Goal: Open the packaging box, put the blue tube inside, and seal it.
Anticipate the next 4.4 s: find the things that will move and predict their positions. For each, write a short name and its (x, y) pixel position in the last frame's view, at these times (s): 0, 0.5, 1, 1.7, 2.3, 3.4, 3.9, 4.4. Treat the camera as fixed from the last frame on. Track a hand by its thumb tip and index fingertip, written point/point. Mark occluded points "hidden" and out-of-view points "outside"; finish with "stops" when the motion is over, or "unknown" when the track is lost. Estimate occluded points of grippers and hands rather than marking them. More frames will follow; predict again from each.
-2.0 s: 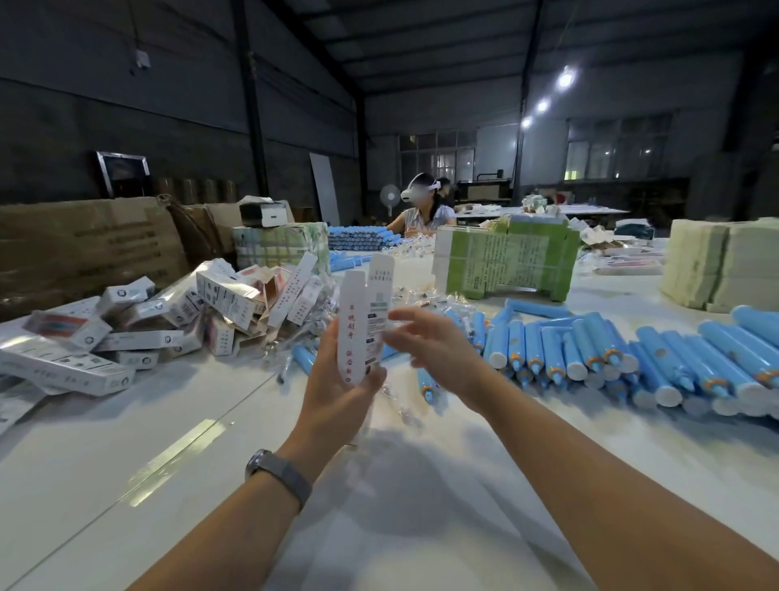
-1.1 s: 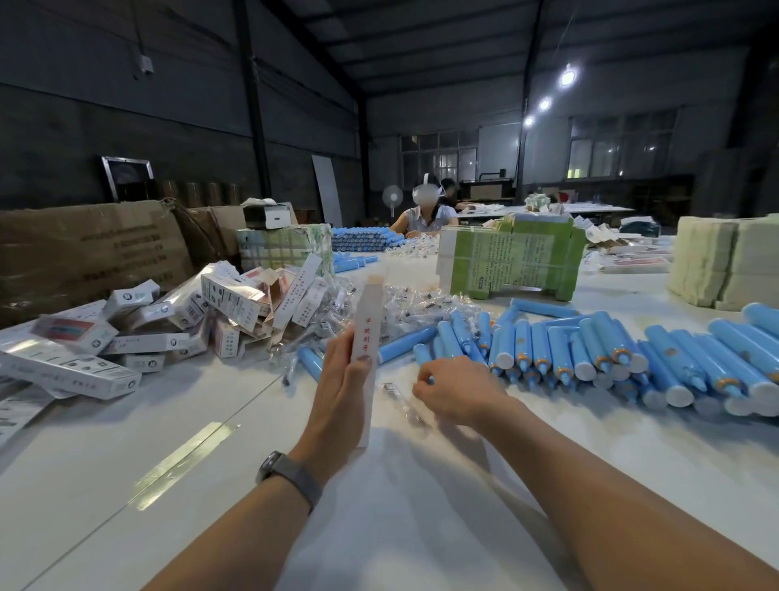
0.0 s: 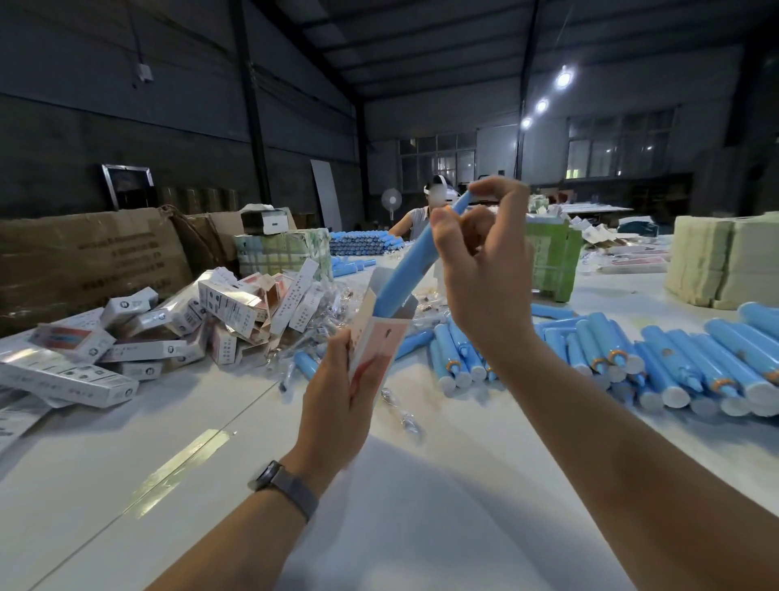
white and pink toothbrush box: (375, 351) (362, 341) (345, 343) (363, 344) (357, 349) (368, 378) (370, 382) (375, 384)
brush head in clear wrapper: (400, 412) (400, 412) (383, 402) (397, 284) hidden hidden hidden hidden
left hand: (378, 355)/(364, 340) (370, 351)/(355, 344) (357, 350)/(333, 335) (368, 352)/(348, 345) (371, 352)/(350, 337) (350, 334)/(347, 309) (356, 334)/(346, 311) (356, 331)/(365, 311)
right hand: (442, 206)/(468, 194) (371, 291)/(374, 303) (409, 403)/(388, 388) (403, 279)/(385, 256) (372, 322)/(358, 299) (363, 322)/(372, 307) (366, 327)/(374, 289) (362, 316)/(364, 312)

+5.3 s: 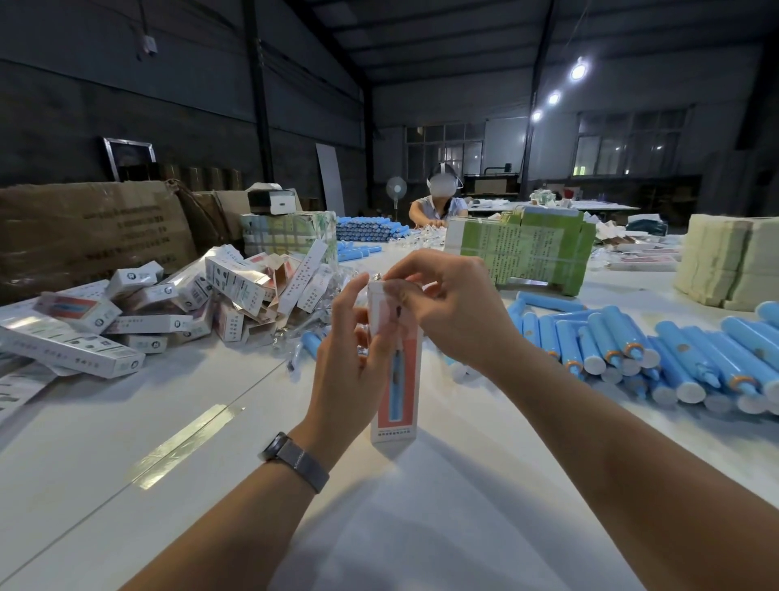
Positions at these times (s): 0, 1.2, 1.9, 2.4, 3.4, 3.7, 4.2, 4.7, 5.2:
white and pink toothbrush box: (397, 363) (394, 366) (385, 339) hidden hidden hidden hidden hidden hidden
white and pink toothbrush box: (239, 283) (239, 283) (239, 283) (239, 283) (239, 283) (239, 283) (221, 277) (222, 274) (402, 334)
left hand: (389, 317)/(374, 278) (384, 314)/(376, 296) (371, 303)/(339, 292) unknown
right hand: (392, 280)/(382, 282) (400, 297)/(402, 288) (375, 354)/(376, 279) unknown

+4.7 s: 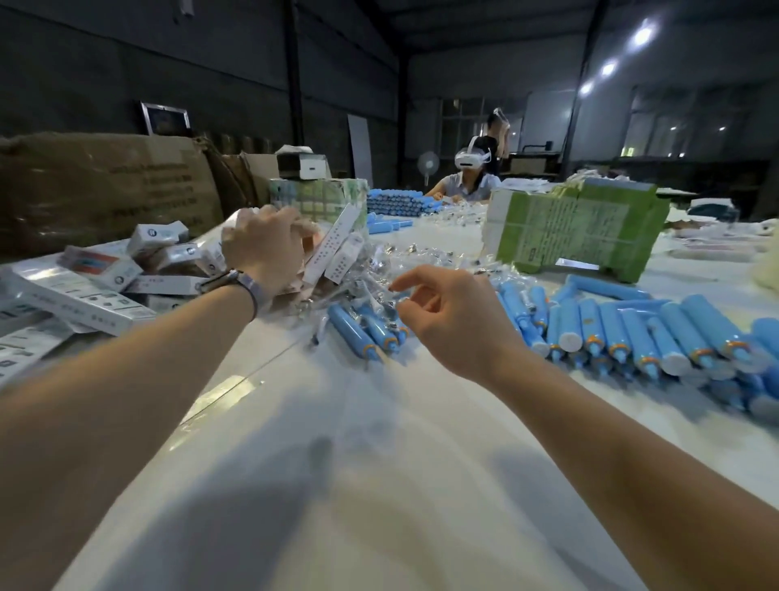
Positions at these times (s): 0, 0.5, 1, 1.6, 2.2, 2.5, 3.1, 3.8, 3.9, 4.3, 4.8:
white and pink toothbrush box: (243, 232) (465, 309) (426, 329) (419, 321) (482, 311) (457, 318) (469, 316) (420, 326) (399, 308) (266, 255) (245, 229)
blue tube handle: (508, 317) (508, 317) (503, 315) (539, 245) (543, 169) (520, 155) (499, 182) hidden hidden hidden hidden
left hand: (288, 221)/(292, 216) (452, 232)/(424, 216) (406, 304)/(376, 283) (405, 307)/(406, 273) (440, 309)/(441, 291) (441, 302)/(409, 293) (443, 313)/(430, 300) (410, 305)/(397, 281) (401, 295)/(377, 287) (295, 267)/(267, 245) (302, 248)/(264, 219)
right hand: (405, 300)/(387, 286) (413, 314)/(438, 257) (501, 350)/(498, 325) (627, 179)/(604, 172) (694, 28)/outside (649, 26)/outside (569, 62)/(585, 46) (413, 247)/(401, 254) (425, 243)/(406, 241) (340, 328)/(313, 307) (334, 262)/(338, 259)

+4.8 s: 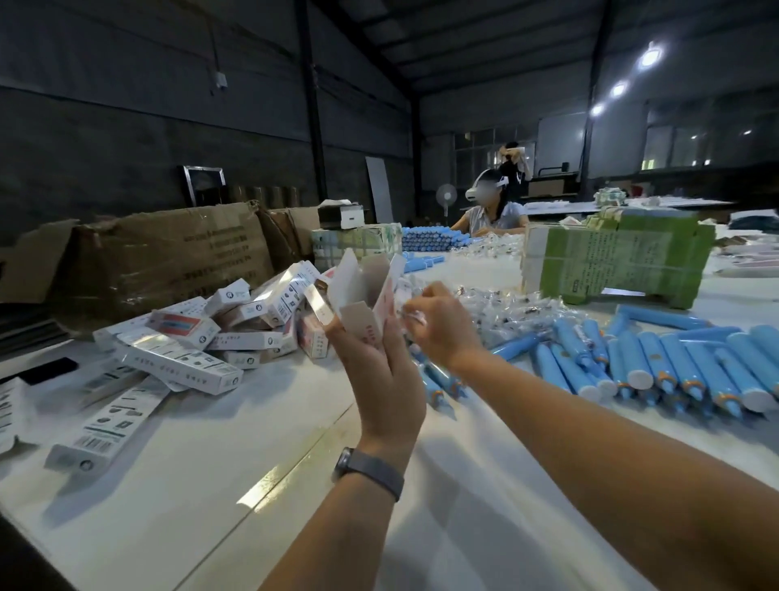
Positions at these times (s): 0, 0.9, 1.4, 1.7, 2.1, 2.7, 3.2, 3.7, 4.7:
white and pink toothbrush box: (363, 311) (510, 359) (509, 369) (514, 383) (522, 394) (523, 402) (529, 410) (539, 416) (545, 414)
brush head in clear wrapper: (410, 307) (547, 262) hidden hidden hidden hidden hidden hidden hidden
left hand: (387, 312)/(356, 290) (516, 371)/(498, 358) (516, 365)/(493, 347) (515, 345)/(470, 298) (504, 345)/(498, 306) (506, 346)/(509, 324) (511, 349)/(498, 316) (518, 347)/(525, 331) (523, 337)/(530, 313)
right hand: (400, 315)/(402, 311) (541, 284)/(553, 232) (541, 298)/(533, 301) (526, 317)/(517, 310) (521, 322)/(527, 278) (521, 329)/(513, 314) (524, 332)/(529, 310) (522, 336)/(521, 322) (523, 317)/(525, 319)

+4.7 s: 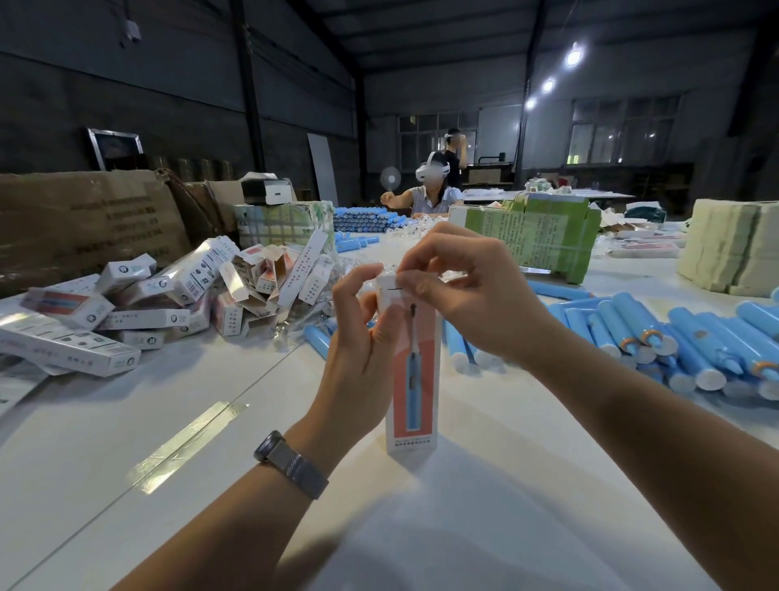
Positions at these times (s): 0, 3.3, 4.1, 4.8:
white and pink toothbrush box: (243, 289) (243, 289) (239, 282) (259, 289)

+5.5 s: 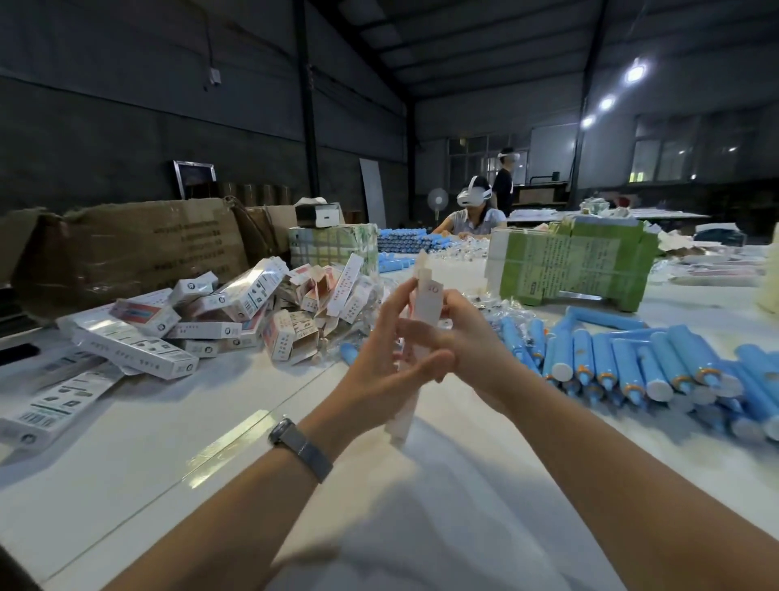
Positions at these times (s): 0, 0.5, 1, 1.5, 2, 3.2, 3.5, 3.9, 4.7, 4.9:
white and pink toothbrush box: (415, 347) (394, 367) (410, 357) (397, 330) (390, 330) (374, 329) (348, 316) (315, 309) (335, 309) (336, 310)
blue tube handle: (490, 364) (490, 364) (476, 374) (461, 343) (441, 252) hidden hidden hidden hidden hidden
brush head in clear wrapper: hidden hidden hidden hidden hidden hidden hidden hidden (405, 361) (415, 338)
left hand: (457, 357)/(424, 282) (425, 350)/(391, 319) (420, 343)/(408, 334) (411, 340)/(396, 328) (409, 336)/(386, 326) (395, 329)/(374, 325) (368, 314)/(348, 312) (332, 306)/(312, 299) (354, 309)/(336, 299) (358, 313)/(340, 303)
right hand: (395, 322)/(410, 306) (481, 390)/(470, 373) (486, 399)/(499, 372) (453, 345)/(466, 311) (416, 256)/(438, 241) (381, 290)/(385, 299) (412, 296)/(408, 287) (395, 376)/(390, 372) (421, 370)/(411, 368) (428, 341)/(422, 344)

